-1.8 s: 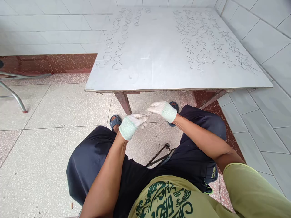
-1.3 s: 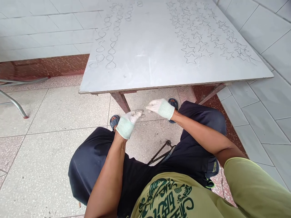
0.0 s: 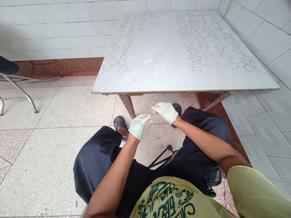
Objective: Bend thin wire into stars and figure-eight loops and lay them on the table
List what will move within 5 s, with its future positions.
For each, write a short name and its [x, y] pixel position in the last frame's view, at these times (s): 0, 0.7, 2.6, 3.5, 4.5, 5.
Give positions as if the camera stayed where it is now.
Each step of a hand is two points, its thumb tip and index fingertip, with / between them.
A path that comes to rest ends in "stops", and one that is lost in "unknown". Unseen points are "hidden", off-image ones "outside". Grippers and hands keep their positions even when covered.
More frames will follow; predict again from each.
thin wire bent into a star: [152, 113] [152, 121] [152, 114] [152, 114] [151, 116] [155, 114]
left hand: [154, 116]/[150, 116] [154, 124]/[152, 124] unknown
right hand: [151, 107]/[153, 112] [151, 117]/[154, 119] [151, 109]/[155, 112] [151, 109]/[153, 113] [154, 111]/[153, 116] [155, 107]/[152, 110]

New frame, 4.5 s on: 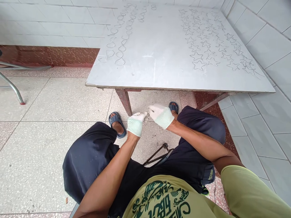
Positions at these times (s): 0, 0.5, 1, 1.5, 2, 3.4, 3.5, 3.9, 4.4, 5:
thin wire bent into a star: [148, 113] [153, 112] [152, 113] [152, 112] [148, 107] [148, 110] [149, 110] [149, 111] [146, 110] [146, 109]
left hand: [148, 111]/[145, 118] [154, 114]/[151, 115] [151, 116]/[150, 116] [153, 115]/[149, 121] [142, 110]/[143, 105] unknown
right hand: [151, 109]/[150, 114] [152, 105]/[150, 107] [153, 106]/[150, 109] [153, 106]/[149, 109] [154, 105]/[150, 109] [154, 104]/[150, 107] [154, 104]/[150, 107] [150, 106]/[148, 110] [150, 108]/[151, 112] [150, 108]/[152, 112]

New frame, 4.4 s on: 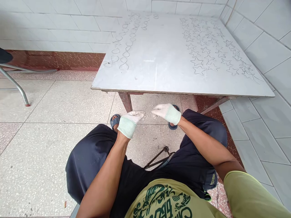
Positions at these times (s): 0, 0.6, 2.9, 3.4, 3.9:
thin wire bent into a star: [148, 113] [148, 112] [242, 81] stops
thin piece of wire: hidden hidden hidden [211, 65] [149, 37]
left hand: [146, 112]/[144, 113] [134, 106]/[137, 110] unknown

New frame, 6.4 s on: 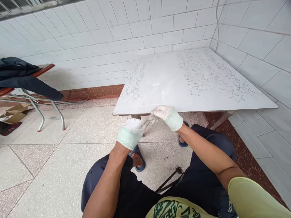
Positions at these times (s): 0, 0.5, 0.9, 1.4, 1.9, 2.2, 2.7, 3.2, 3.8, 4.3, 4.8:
thin piece of wire: [149, 118] [150, 117] [148, 118] [150, 119] [151, 124] [147, 117] [150, 117] [149, 120] [154, 127] [148, 130] [147, 130]
left hand: [145, 122]/[146, 125] [140, 125]/[140, 133] [138, 120]/[140, 126] [145, 122]/[147, 125] [149, 124]/[151, 129] [138, 120]/[140, 125] [145, 125]/[147, 131] [145, 127]/[147, 132] [153, 132]/[153, 133] [144, 127]/[143, 125] [144, 128]/[145, 127]
right hand: [149, 111]/[150, 115] [151, 114]/[155, 118] [153, 119]/[155, 122] [155, 116]/[154, 119] [152, 124]/[150, 124] [154, 115]/[153, 119] [154, 119]/[152, 124] [158, 117]/[151, 120] [154, 120]/[155, 126] [151, 130]/[152, 133] [146, 131]/[151, 134]

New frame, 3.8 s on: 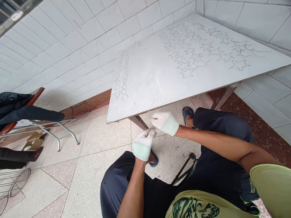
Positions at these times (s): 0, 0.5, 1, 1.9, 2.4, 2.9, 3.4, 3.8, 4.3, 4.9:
thin piece of wire: [152, 126] [146, 130] [145, 130] [150, 130] [147, 129] [147, 131] [150, 131] [147, 129] [144, 128] [144, 127]
left hand: [151, 131]/[153, 131] [140, 129]/[141, 126] [141, 130]/[143, 127] [146, 131]/[149, 128] [141, 131]/[143, 128] [144, 131]/[147, 127] [146, 133]/[150, 129] [142, 131]/[145, 127] [142, 130]/[145, 126] [141, 129]/[146, 125]
right hand: [149, 118]/[152, 125] [149, 130]/[151, 132] [144, 132]/[150, 133] [148, 130]/[155, 132] [152, 126]/[149, 124] [147, 130]/[148, 135] [149, 131]/[149, 132] [149, 129]/[147, 130] [144, 126]/[145, 130] [144, 124]/[146, 127]

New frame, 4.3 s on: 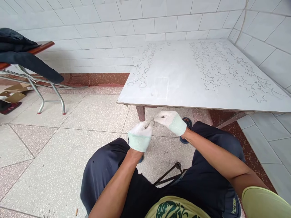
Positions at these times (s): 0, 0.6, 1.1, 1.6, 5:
thin piece of wire: [153, 121] [153, 119] [153, 122] [154, 122] [162, 132]
left hand: [151, 122]/[153, 119] [150, 121]/[154, 118] [149, 122]/[155, 121] [150, 124]/[154, 121] [162, 132]/[159, 136]
right hand: [155, 119]/[154, 122] [155, 116]/[156, 120] [155, 123]/[156, 126] [155, 126]/[157, 125] [158, 131]/[166, 134]

